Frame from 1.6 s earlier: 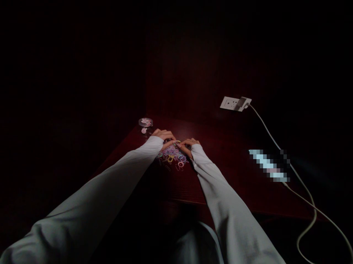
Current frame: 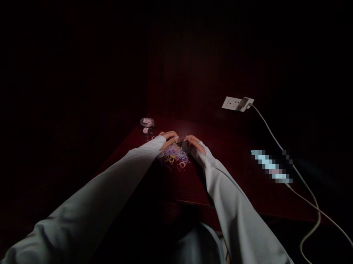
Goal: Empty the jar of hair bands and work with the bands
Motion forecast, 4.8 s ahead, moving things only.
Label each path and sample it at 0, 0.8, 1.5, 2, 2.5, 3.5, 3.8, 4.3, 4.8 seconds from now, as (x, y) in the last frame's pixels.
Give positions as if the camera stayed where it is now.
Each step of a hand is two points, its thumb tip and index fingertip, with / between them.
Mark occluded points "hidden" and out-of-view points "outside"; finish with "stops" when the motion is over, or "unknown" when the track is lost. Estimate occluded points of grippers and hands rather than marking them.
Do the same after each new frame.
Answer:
left hand: (178, 137)/(175, 143) (175, 130)/(171, 140) (179, 139)/(179, 143) (179, 141)/(179, 144) (176, 136)/(177, 136) (171, 137)/(171, 138) (173, 147)/(173, 143) (173, 153)/(175, 146) (171, 148)/(174, 145)
right hand: (186, 135)/(184, 142) (191, 132)/(195, 145) (181, 139)/(181, 143) (182, 138)/(183, 143) unknown

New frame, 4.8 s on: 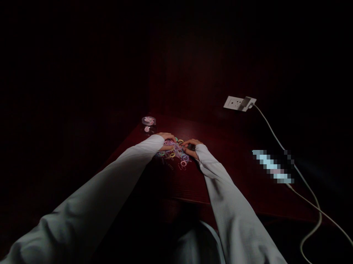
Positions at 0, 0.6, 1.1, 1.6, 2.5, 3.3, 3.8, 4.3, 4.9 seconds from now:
left hand: (173, 147)/(175, 143) (172, 142)/(174, 139) (173, 143)/(174, 142) (175, 145)/(178, 142) (176, 148)/(178, 144) (178, 141)/(177, 144) (177, 141)/(176, 144) (178, 142)/(176, 144) (179, 137)/(177, 141)
right hand: (183, 149)/(181, 146) (182, 150)/(180, 147) (181, 149)/(181, 147) (181, 147)/(181, 146) (183, 144)/(183, 143) (179, 144)/(180, 143) (180, 144)/(181, 144) (180, 146)/(181, 145) (180, 142)/(179, 141)

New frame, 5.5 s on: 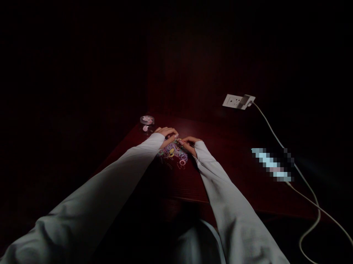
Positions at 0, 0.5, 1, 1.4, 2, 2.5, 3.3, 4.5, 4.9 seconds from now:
left hand: (176, 135)/(177, 138) (178, 140)/(176, 142) (177, 138)/(175, 142) (177, 138)/(175, 143) (178, 140)/(177, 142) (180, 142)/(177, 143) (180, 144)/(181, 144) (181, 142)/(181, 141) (179, 141)/(178, 143)
right hand: (178, 141)/(179, 144) (178, 141)/(178, 144) (179, 140)/(178, 144) (180, 139)/(179, 145) (180, 137)/(182, 147) (180, 137)/(184, 149) (180, 138)/(188, 153) (182, 134)/(189, 149) (184, 132)/(183, 147)

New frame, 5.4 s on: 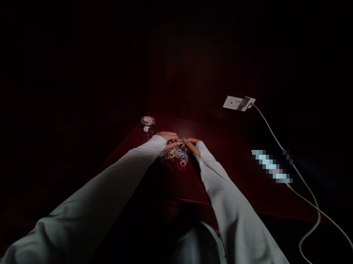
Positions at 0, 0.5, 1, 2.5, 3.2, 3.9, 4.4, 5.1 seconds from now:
small pink hair band: hidden hidden hidden (183, 142) (180, 142) (202, 131) (197, 143) hidden
right hand: (182, 137)/(183, 147) (181, 138)/(183, 146) (181, 139)/(182, 144) (181, 139)/(182, 148) (179, 142)/(179, 143) (203, 128)/(201, 135) (202, 135)/(202, 141) (180, 140)/(181, 146)

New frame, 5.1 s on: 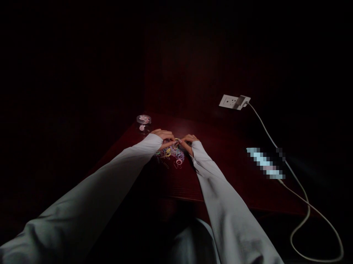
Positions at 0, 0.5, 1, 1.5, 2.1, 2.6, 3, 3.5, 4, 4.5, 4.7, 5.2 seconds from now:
small pink hair band: (178, 140) (194, 129) (193, 141) hidden hidden hidden hidden hidden hidden hidden hidden hidden
left hand: (175, 142)/(174, 143) (173, 139)/(171, 141) (171, 137)/(168, 140) (173, 148)/(175, 133) (172, 152)/(178, 144) (170, 140)/(175, 139) (167, 146)/(171, 139) (168, 147)/(171, 143) (169, 141)/(170, 139) (169, 137)/(170, 137) stops
right hand: (176, 139)/(177, 145) (196, 127)/(193, 132) (200, 133)/(198, 138) (183, 140)/(181, 143) (180, 144)/(178, 155) (180, 138)/(180, 143) (174, 157)/(173, 143) (173, 153)/(173, 144) (176, 146)/(177, 143) (176, 146)/(177, 143) (174, 149)/(175, 145) (176, 144)/(176, 146)

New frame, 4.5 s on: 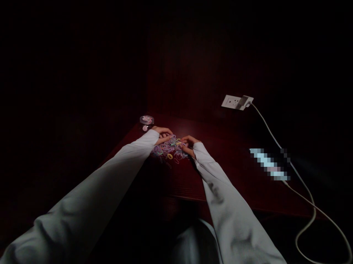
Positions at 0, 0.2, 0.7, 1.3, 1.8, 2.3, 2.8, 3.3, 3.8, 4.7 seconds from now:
left hand: (171, 137)/(172, 137) (172, 137)/(172, 137) (173, 138)/(172, 139) (171, 135)/(167, 138) (172, 136)/(167, 139) (171, 141)/(167, 142) (171, 142)/(167, 145) (173, 139)/(169, 142) (178, 139)/(174, 141) (177, 133)/(175, 141)
right hand: (178, 146)/(179, 143) (177, 149)/(178, 145) (178, 144)/(178, 145) (177, 145)/(176, 142) stops

